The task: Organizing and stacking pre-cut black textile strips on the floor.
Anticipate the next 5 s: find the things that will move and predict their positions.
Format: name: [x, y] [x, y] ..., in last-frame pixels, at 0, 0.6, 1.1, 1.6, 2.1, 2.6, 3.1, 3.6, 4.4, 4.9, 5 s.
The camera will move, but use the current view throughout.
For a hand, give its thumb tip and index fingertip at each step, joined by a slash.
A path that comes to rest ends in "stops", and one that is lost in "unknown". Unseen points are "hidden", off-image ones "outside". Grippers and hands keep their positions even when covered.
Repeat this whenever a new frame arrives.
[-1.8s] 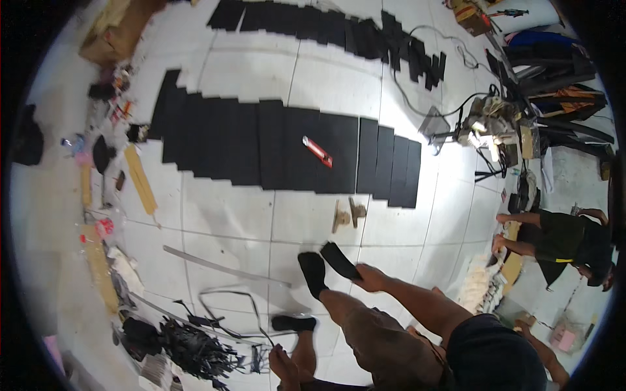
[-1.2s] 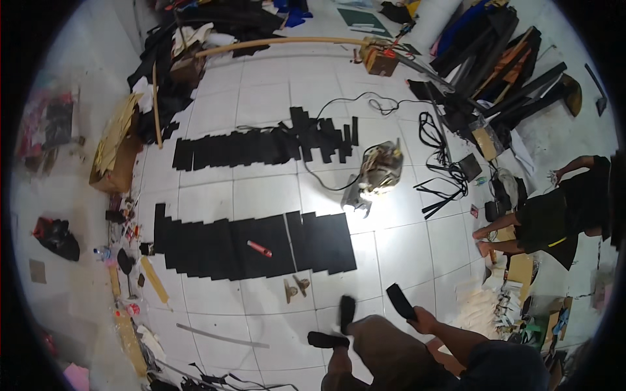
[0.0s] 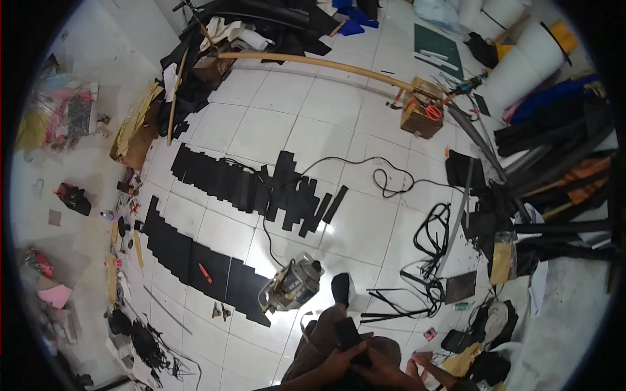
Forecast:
bundle of black textile strips: [352, 341] hidden hidden hidden [422, 277] [399, 262] [368, 198] [330, 119] [230, 89] [215, 124] [219, 126]
long thin black fabric tie: hidden hidden [358, 259] [354, 252] [364, 259] hidden hidden hidden [237, 135] [221, 114] [230, 117]
black power cord: [342, 159] [342, 159] [309, 173] [304, 121] [358, 193] [338, 254] [338, 254] [338, 254] hidden hidden hidden
left hand: [364, 341]/[371, 338] [370, 311]/[376, 309] [396, 280]/[402, 277] [427, 258]/[432, 255] [433, 269]/[438, 269] [417, 253]/[420, 253] [379, 182]/[379, 185] [329, 115]/[338, 122] [284, 73]/[293, 83] [219, 111]/[224, 110] [222, 118]/[228, 117]
right hand: [354, 366]/[364, 345] [358, 194]/[357, 187] [315, 169]/[310, 166] [312, 124]/[310, 123] [457, 198]/[456, 196] [451, 205]/[451, 202] [410, 203]/[388, 189] [347, 102]/[352, 114] [233, 86]/[237, 87] [219, 115]/[222, 117] [222, 117]/[224, 117]

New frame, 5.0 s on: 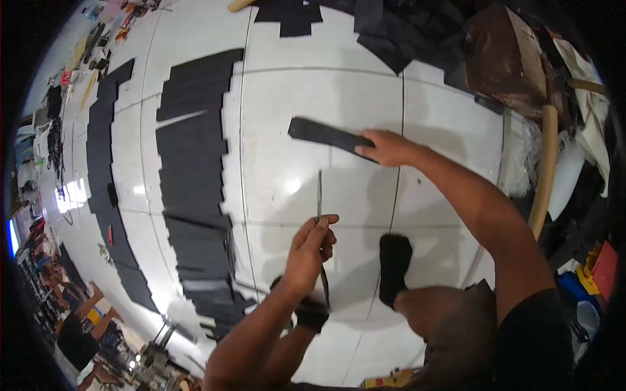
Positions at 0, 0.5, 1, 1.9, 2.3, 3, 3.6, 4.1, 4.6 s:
bundle of black textile strips: [331, 137] [337, 135] [348, 137] stops
long thin black fabric tie: [322, 254] [358, 235] [385, 235] [382, 245] [378, 249] [388, 246] [347, 174] [311, 159] [284, 194]
thin black fabric offcut: hidden hidden hidden hidden hidden hidden [433, 170] [468, 218] [452, 198]
left hand: [321, 217]/[335, 219] [353, 196]/[354, 194] [367, 194]/[368, 191] [370, 195]/[372, 200] [367, 196]/[371, 197] [368, 196]/[367, 196] [277, 163]/[287, 160] [158, 187]/[165, 193] [136, 194]/[139, 190]
right hand: [356, 150]/[361, 142] [364, 167]/[368, 141] [373, 206]/[373, 203] [378, 202]/[375, 200] [378, 202]/[376, 199] [377, 202]/[379, 197] [428, 165]/[428, 168] [499, 183]/[516, 179] [465, 205]/[467, 200]

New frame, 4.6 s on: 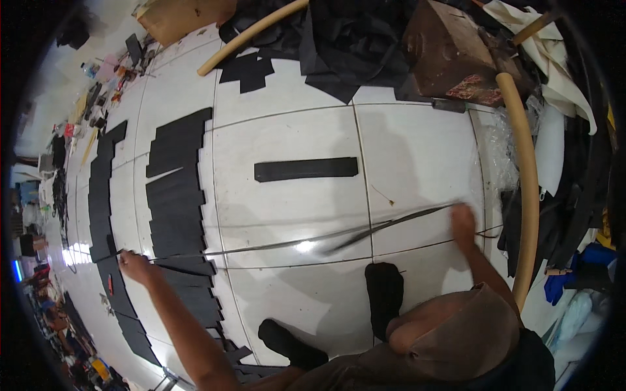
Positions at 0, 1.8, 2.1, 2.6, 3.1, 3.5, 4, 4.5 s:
bundle of black textile strips: [306, 169] [306, 169] [306, 169] [293, 169] [319, 197] [298, 229] [339, 199] [334, 198]
long thin black fabric tie: [264, 247] [283, 202] [249, 208] [255, 215] [260, 196] stops
thin black fabric offcut: [430, 210] [461, 160] stops
left hand: [123, 248]/[127, 246] [120, 149]/[127, 135] [201, 108]/[166, 113] [270, 249]/[257, 237] [316, 218]/[313, 218] [271, 211]/[275, 210] [309, 231]/[302, 221] [299, 230]/[293, 219]
right hand: [451, 215]/[453, 209] [343, 294]/[334, 284] [323, 194]/[321, 163] [324, 188]/[329, 165] [334, 222]/[340, 208] [334, 254]/[333, 233] [374, 193]/[371, 179] [370, 193]/[368, 181]

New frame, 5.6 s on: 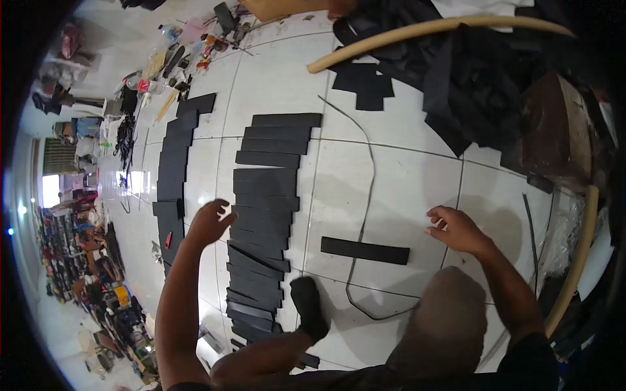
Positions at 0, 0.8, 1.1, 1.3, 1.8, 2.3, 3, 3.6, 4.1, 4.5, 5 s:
black textile strip: [287, 120] [289, 118] [291, 119] [291, 117] [281, 132] [286, 131] [282, 123] [289, 142] [301, 130] [313, 133] [332, 146]
black textile strip: [274, 146] [274, 146] [274, 146] [274, 146] [274, 146] [274, 146] [274, 146] [276, 145] [283, 134] [295, 135] [309, 156]
left hand: [235, 216]/[225, 205] [272, 117]/[258, 115] [273, 120]/[260, 115] [271, 114]/[259, 108] [257, 131]/[247, 121] [262, 133]/[253, 130] [254, 127]/[247, 116] [259, 143]/[251, 139] [266, 139]/[263, 129] [279, 142]/[275, 124] [279, 161]/[277, 143]
right hand: [428, 232]/[431, 217] [324, 118]/[343, 117] [323, 123]/[339, 121] [323, 118]/[340, 111] [308, 134]/[325, 129] [310, 132]/[331, 131] [304, 123]/[325, 119] [307, 146]/[330, 143] [314, 141]/[332, 131] [333, 142]/[348, 114] [361, 158]/[370, 134]

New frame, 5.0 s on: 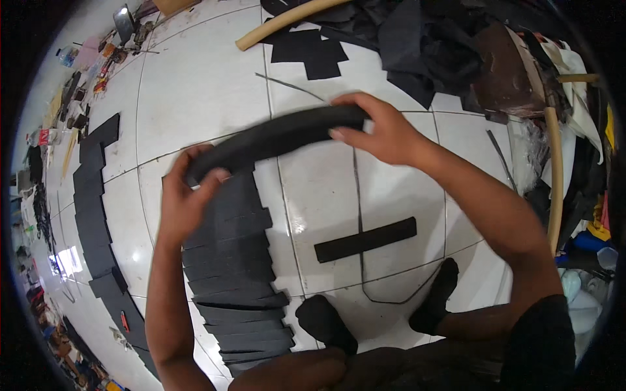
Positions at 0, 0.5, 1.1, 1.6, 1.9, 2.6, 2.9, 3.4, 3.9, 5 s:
black textile strip: [277, 137] [367, 248] [353, 243] [365, 241] [349, 246] stops
black textile strip: [204, 177] [204, 177] [204, 177] [204, 177] [204, 177] [209, 175] [206, 174] [200, 197] [207, 199] [201, 195]
left hand: [224, 173]/[211, 150] [337, 276]/[314, 260] [322, 262]/[299, 250] [337, 266]/[313, 250] [182, 196]/[171, 193] [186, 176]/[169, 180] [176, 175]/[166, 178] [164, 200]/[156, 193] [174, 205]/[170, 207] [172, 201]/[163, 194]
right hand: [337, 134]/[336, 103] [411, 248]/[419, 219] [402, 240]/[413, 214] [404, 235]/[414, 208] [364, 193]/[367, 179] [241, 167]/[256, 156] [241, 162]/[253, 150] [238, 185]/[252, 173] [243, 182]/[262, 174] [238, 177]/[254, 165]

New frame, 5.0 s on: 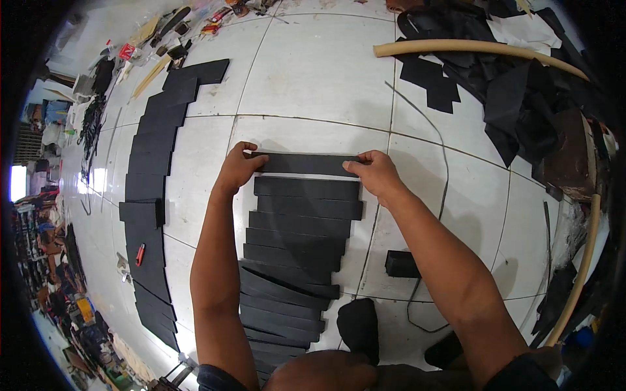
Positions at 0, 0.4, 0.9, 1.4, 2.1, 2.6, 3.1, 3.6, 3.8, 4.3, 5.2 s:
black textile strip: [304, 164] [315, 162] [309, 163] [305, 187] [306, 186] [306, 181] [306, 206] [308, 206] [308, 205] [338, 172] [351, 173]
black textile strip: [309, 207] [309, 207] [309, 207] [309, 207] [309, 207] [309, 207] [308, 209] [307, 210] [307, 209] [336, 179] [346, 180]
left hand: [265, 158]/[255, 149] [276, 152]/[266, 146] [265, 151]/[257, 146] [263, 177]/[253, 167] [268, 182]/[258, 181] [267, 176]/[255, 167] [268, 200]/[255, 184] [267, 203]/[255, 196] [270, 202]/[263, 197] [296, 194]/[284, 166] [295, 193]/[292, 166]
right hand: [345, 163]/[359, 159] [352, 164]/[362, 163] [352, 164]/[361, 162] [344, 186]/[357, 183] [341, 186]/[356, 183] [343, 182]/[359, 175] [346, 211]/[358, 204] [342, 213]/[360, 203] [340, 213]/[353, 206] [379, 189]/[388, 158] [391, 190]/[398, 160]

